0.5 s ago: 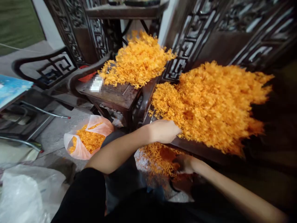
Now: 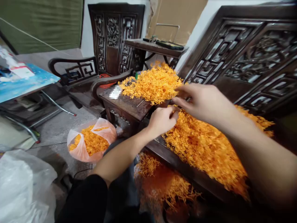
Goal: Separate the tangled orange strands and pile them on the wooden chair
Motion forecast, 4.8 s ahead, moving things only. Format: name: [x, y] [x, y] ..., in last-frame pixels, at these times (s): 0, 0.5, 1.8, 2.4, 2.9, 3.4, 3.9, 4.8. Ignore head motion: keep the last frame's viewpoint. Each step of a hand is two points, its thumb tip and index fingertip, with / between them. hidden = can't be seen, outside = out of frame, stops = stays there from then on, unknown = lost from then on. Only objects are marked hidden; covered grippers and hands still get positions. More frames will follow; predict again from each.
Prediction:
tangled bundle of orange strands: [154, 84] hidden [137, 80] [133, 85] [131, 88] [131, 95] [132, 95] [131, 91]
left hand: [177, 113]/[180, 112] [162, 98]/[165, 97] [139, 94]/[137, 93] [135, 89]/[125, 84] [127, 87]/[116, 85] [120, 91]/[111, 90] [121, 90]/[113, 89] [122, 89]/[113, 88]

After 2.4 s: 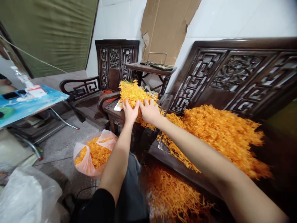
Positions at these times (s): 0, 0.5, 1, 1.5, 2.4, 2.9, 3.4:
tangled bundle of orange strands: [136, 99] [135, 102] [134, 108] [135, 107] [134, 104] [134, 105] [135, 107]
left hand: [138, 102]/[129, 98] [131, 101]/[121, 100] [125, 105]/[117, 104] [126, 104]/[118, 103] stops
right hand: [141, 113]/[138, 102] [138, 113]/[136, 105] [158, 99]/[156, 93] [156, 100]/[157, 99] [179, 109]/[181, 108] [160, 103]/[158, 103] [155, 106]/[152, 107]

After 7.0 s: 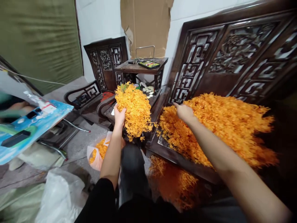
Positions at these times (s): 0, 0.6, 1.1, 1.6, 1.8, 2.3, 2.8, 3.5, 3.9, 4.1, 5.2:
tangled bundle of orange strands: [135, 110] [137, 112] [136, 111] [137, 112] [137, 112] [140, 102] [141, 99] [139, 99] [141, 99] [141, 99] [144, 99]
branched orange strand: hidden hidden hidden hidden hidden hidden hidden [165, 101] [184, 114] [197, 128] [251, 189]
left hand: [125, 108]/[120, 104] [130, 113]/[124, 108] [131, 117]/[125, 110] [131, 117]/[124, 112] [128, 114]/[124, 111] [131, 101]/[132, 96] [137, 92]/[134, 86] [142, 107]/[136, 96] [142, 109]/[138, 97] [142, 109]/[138, 97] [246, 185]/[232, 169]
right hand: [178, 109]/[174, 104] [135, 86]/[131, 78] [130, 86]/[131, 83] unknown

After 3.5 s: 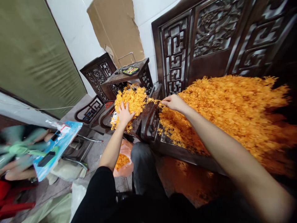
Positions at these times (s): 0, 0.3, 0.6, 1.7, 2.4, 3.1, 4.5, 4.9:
branched orange strand: [153, 101] [172, 110] [188, 121] [241, 178] [187, 180] [198, 177] [206, 172] [201, 165]
left hand: [134, 112]/[127, 102] [135, 113]/[129, 103] [135, 113]/[129, 103] [237, 174]/[227, 158] [188, 173]/[184, 174] [199, 154]/[198, 147] [174, 124]/[173, 117] [200, 156]/[200, 153]
right hand: [160, 102]/[161, 105] [187, 113]/[187, 115] [191, 119]/[192, 118] [250, 145]/[242, 135] [179, 152]/[178, 149] [194, 153]/[193, 159] [218, 173]/[217, 166] [206, 164]/[206, 160]

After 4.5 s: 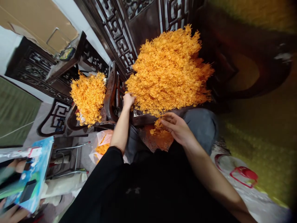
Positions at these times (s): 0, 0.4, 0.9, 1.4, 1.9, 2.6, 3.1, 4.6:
branched orange strand: [158, 125] [156, 122] [144, 128] [142, 124] [138, 117] [141, 120] stops
left hand: [137, 98]/[134, 93] [153, 116]/[155, 113] [144, 123]/[143, 129] [138, 117]/[136, 119] [135, 115]/[134, 117] [145, 129]/[135, 135] [141, 124]/[138, 125] [137, 123]/[134, 132]
right hand: [162, 121]/[165, 116] [157, 119]/[158, 116] [151, 116]/[148, 115] [138, 122]/[140, 121] [161, 117]/[160, 116] [141, 113]/[145, 120] [147, 106]/[153, 114] [149, 121]/[153, 127]

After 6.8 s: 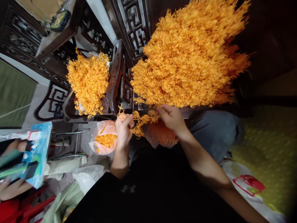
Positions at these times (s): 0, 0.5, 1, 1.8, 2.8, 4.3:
branched orange strand: [141, 121] [136, 126] [140, 128] [136, 125] [136, 125] [147, 128]
left hand: [138, 115]/[127, 123] [128, 116]/[118, 124] [139, 117]/[128, 123] [132, 113]/[122, 121] [123, 112]/[119, 123] [147, 124]/[147, 126]
right hand: [153, 110]/[154, 116] [175, 99]/[167, 105] [142, 124]/[138, 117] [147, 118]/[151, 114] [164, 116]/[160, 114] [159, 109]/[159, 115]

